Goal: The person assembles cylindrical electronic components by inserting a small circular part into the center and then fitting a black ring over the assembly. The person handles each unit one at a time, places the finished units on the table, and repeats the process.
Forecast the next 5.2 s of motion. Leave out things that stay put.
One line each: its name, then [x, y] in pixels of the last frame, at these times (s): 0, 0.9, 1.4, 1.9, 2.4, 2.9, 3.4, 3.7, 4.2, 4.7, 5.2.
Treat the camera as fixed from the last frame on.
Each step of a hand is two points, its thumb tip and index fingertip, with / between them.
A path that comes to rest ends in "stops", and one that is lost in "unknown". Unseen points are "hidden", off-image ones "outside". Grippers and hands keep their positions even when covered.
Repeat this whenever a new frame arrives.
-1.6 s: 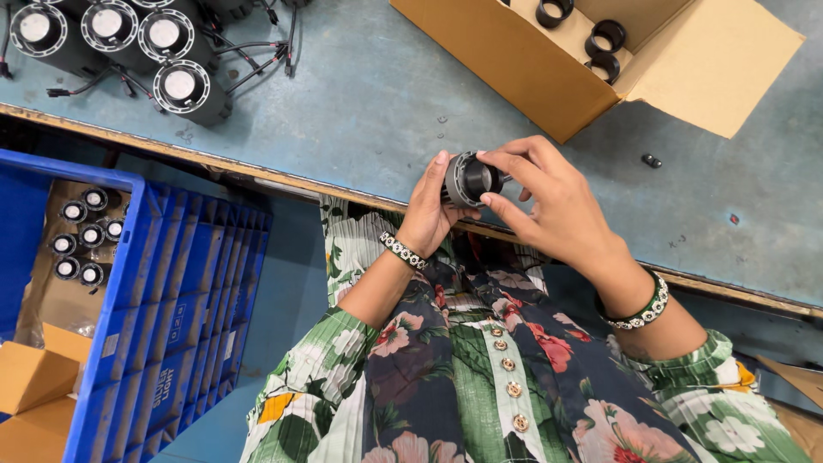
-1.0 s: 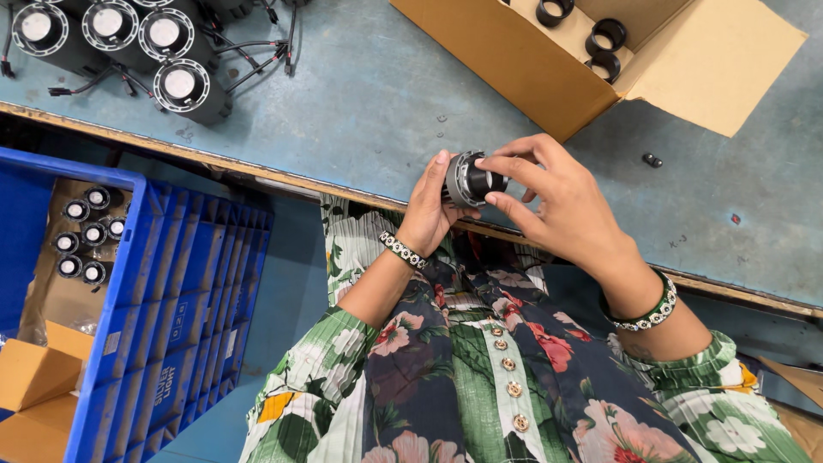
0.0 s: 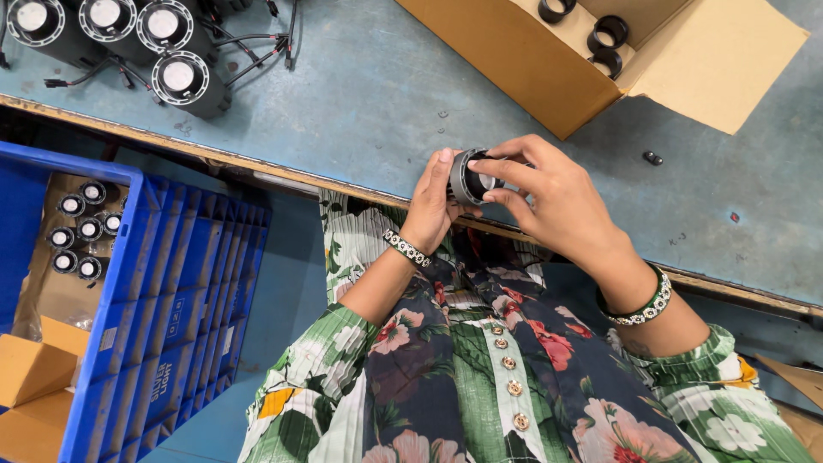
grey finned cylindrical light housing with wire: [463, 177] [460, 182] [460, 181] [459, 177] [455, 192] [458, 202] [448, 197] [458, 199] [454, 200] [454, 194] [449, 191]
black plastic ring: [484, 176] [479, 181] [477, 180] [474, 176] [483, 192] [488, 203] [481, 196] [481, 199] [490, 199] [480, 194] [473, 190]
left hand: [441, 152]/[468, 155] [437, 150]/[469, 160] [435, 151]/[469, 161] [436, 145]/[468, 157] [436, 171]/[448, 160] [436, 186]/[448, 169] [438, 191]/[436, 164] [432, 169]/[456, 170] [451, 204]/[437, 167] [425, 167]/[449, 165] [419, 166]/[445, 164]
right hand: [490, 196]/[475, 164] [497, 196]/[470, 171] [496, 192]/[466, 171] [493, 189]/[463, 164] [484, 215]/[498, 177] [469, 223]/[506, 194] [473, 208]/[494, 186] [472, 219]/[495, 179] [487, 198]/[487, 202] [481, 216]/[498, 175] [473, 216]/[481, 167]

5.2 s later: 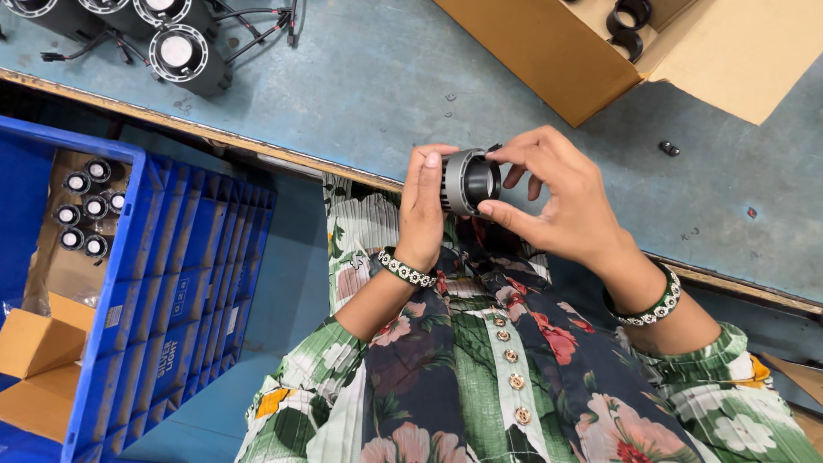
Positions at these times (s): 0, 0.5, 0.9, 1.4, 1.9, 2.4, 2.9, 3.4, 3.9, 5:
grey finned cylindrical light housing with wire: [459, 183] [464, 188] [465, 188] [466, 188] [463, 198] [473, 195] [464, 190] [461, 179] [477, 188] [464, 177]
black plastic ring: [484, 181] [487, 188] [487, 187] [490, 189] [495, 202] [497, 196] [493, 195] [494, 183] [506, 190] [495, 179]
left hand: [429, 156]/[456, 155] [433, 158]/[464, 159] [431, 160]/[461, 159] [437, 157]/[465, 157] [452, 195]/[449, 160] [446, 162]/[473, 166] [444, 168]/[456, 154] [439, 156]/[457, 149] [454, 167]/[466, 153] [443, 160]/[455, 143]
right hand: [483, 209]/[493, 158] [478, 210]/[505, 172] [468, 196]/[510, 178] [481, 213]/[510, 174] [490, 200]/[503, 200] [487, 217]/[520, 190] [488, 200]/[494, 189] [485, 207]/[519, 197] [496, 206]/[519, 189] [493, 191]/[502, 182]

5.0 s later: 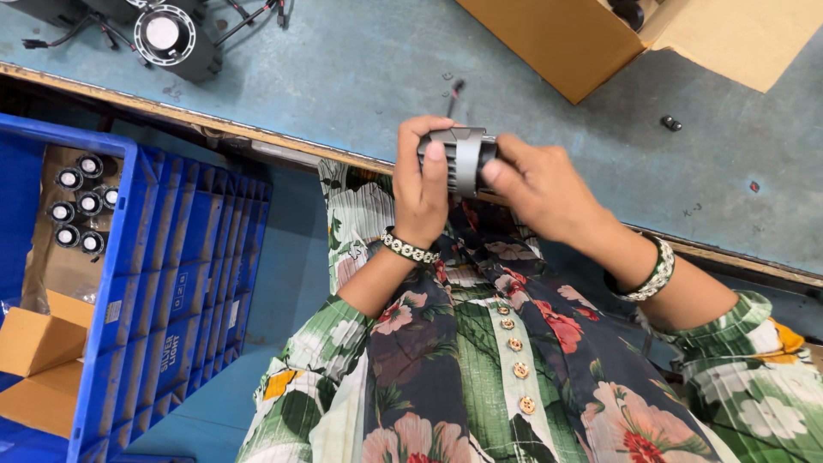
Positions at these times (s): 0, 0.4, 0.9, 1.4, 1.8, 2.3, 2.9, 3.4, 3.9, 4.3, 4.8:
grey finned cylindrical light housing with wire: [455, 161] [463, 166] [461, 168] [461, 163] [469, 155] [457, 150] [461, 155] [469, 164] [474, 146] [457, 145] [444, 148]
black plastic ring: [487, 162] [495, 164] [485, 167] [494, 167] [491, 155] [481, 151] [493, 155] [500, 145] [506, 135] [484, 141] [475, 144]
left hand: [433, 143]/[445, 127] [442, 151]/[451, 131] [433, 132]/[458, 138] [443, 147]/[447, 123] [437, 123]/[460, 128] [428, 123]/[450, 121] [441, 139]/[448, 119] [455, 159]/[455, 127] [445, 127]/[451, 115] [424, 120]/[445, 115] [418, 132]/[428, 114]
right hand: [485, 174]/[494, 166] [484, 176]/[505, 162] [471, 185]/[503, 149] [487, 155]/[500, 152] [479, 169]/[511, 152] [472, 170]/[504, 151] [485, 165]/[488, 142] [500, 153]/[506, 154] [492, 140]/[511, 141] [469, 153]/[497, 145] [467, 150]/[479, 144]

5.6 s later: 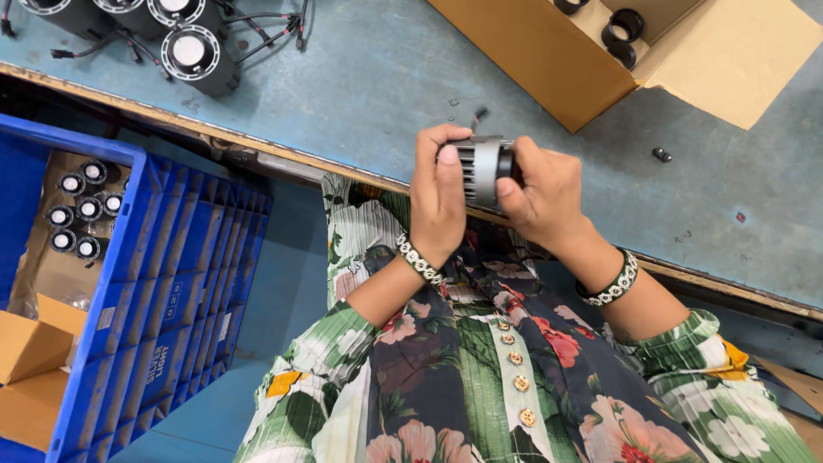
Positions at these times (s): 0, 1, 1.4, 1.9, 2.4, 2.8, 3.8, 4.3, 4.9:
black plastic ring: [507, 168] [503, 159] [499, 159] [495, 159] [490, 162] [490, 164] [490, 169] [495, 167] [498, 171]
left hand: [447, 148]/[461, 133] [447, 140]/[462, 131] [461, 158]/[462, 135] [441, 138]/[459, 135] [438, 137]/[460, 139] [463, 171]/[462, 151] [437, 132]/[458, 134] [441, 133]/[459, 130] [444, 140]/[461, 133]
right hand: [492, 183]/[511, 168] [494, 164]/[503, 158] [511, 145]/[502, 161] [487, 156]/[504, 158] [479, 172]/[506, 160] [508, 153]/[494, 164] [483, 182]/[513, 167] [494, 186]/[517, 157] [491, 192]/[514, 157]

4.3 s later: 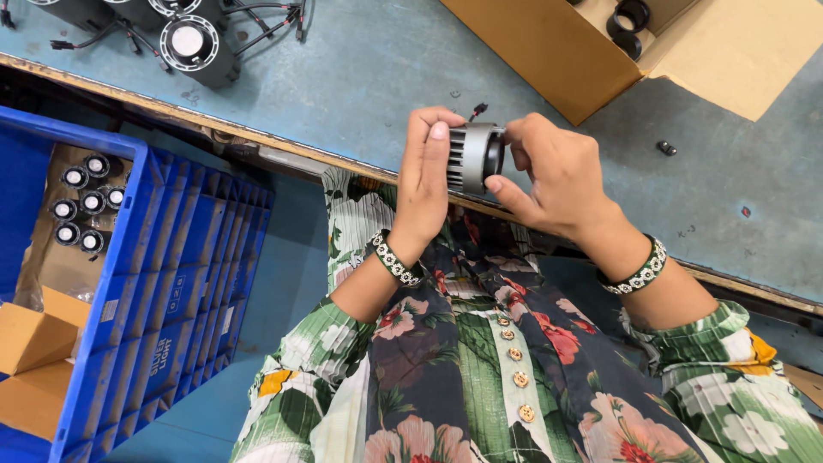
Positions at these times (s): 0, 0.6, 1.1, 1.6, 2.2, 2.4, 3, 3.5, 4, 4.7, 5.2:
grey finned cylindrical light housing with wire: [468, 158] [471, 161] [466, 160] [463, 160] [471, 157] [468, 158] [464, 163] [457, 155] [468, 157] [452, 138] [476, 157]
black plastic ring: [494, 158] [497, 163] [490, 160] [488, 160] [500, 154] [493, 159] [487, 163] [481, 153] [496, 147] [462, 135] [491, 141]
left hand: [437, 125]/[456, 121] [441, 131]/[458, 125] [435, 133]/[451, 125] [432, 133]/[449, 126] [440, 132]/[456, 124] [437, 124]/[458, 123] [434, 123]/[457, 126] [425, 122]/[446, 123] [436, 140]/[450, 126] [416, 112]/[447, 111] [439, 128]/[485, 136]
right hand: [493, 178]/[516, 147] [490, 184]/[513, 148] [489, 180]/[509, 147] [486, 174]/[503, 156] [496, 163]/[509, 147] [486, 175]/[512, 148] [477, 179]/[511, 157] [475, 165]/[499, 149] [494, 149]/[502, 151] [500, 146]/[506, 151] [521, 160]/[531, 144]

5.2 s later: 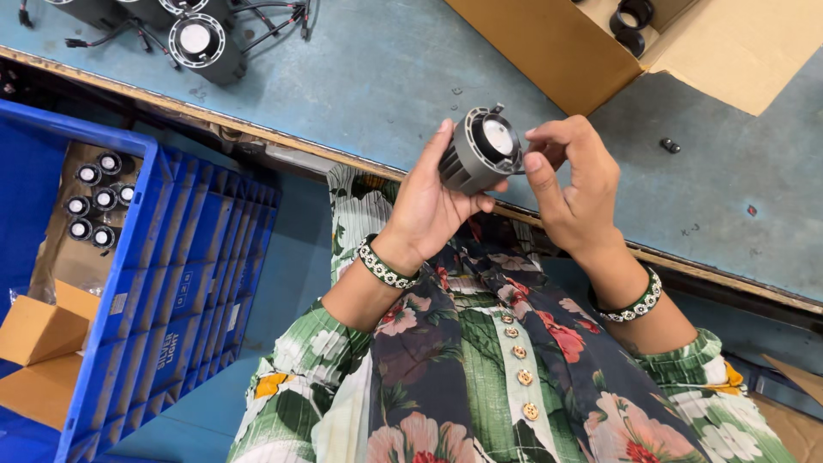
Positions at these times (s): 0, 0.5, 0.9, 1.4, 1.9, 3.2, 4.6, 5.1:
grey finned cylindrical light housing with wire: [478, 153] [487, 176] [486, 178] [474, 166] [469, 198] [611, 211] hidden hidden
black plastic ring: [494, 138] [516, 171] [518, 170] [492, 160] [487, 197] [644, 229] hidden hidden
left hand: [442, 124]/[489, 132] [461, 149]/[476, 141] [466, 157]/[473, 142] [459, 162]/[458, 141] [446, 155]/[457, 155] [573, 215]/[564, 169] [502, 241]/[501, 230] [487, 260]/[484, 250]
right hand: [524, 156]/[534, 141] [506, 180]/[530, 171] [514, 180]/[525, 177] [491, 165]/[498, 159] [475, 226]/[511, 178] [589, 241]/[641, 177] outside outside

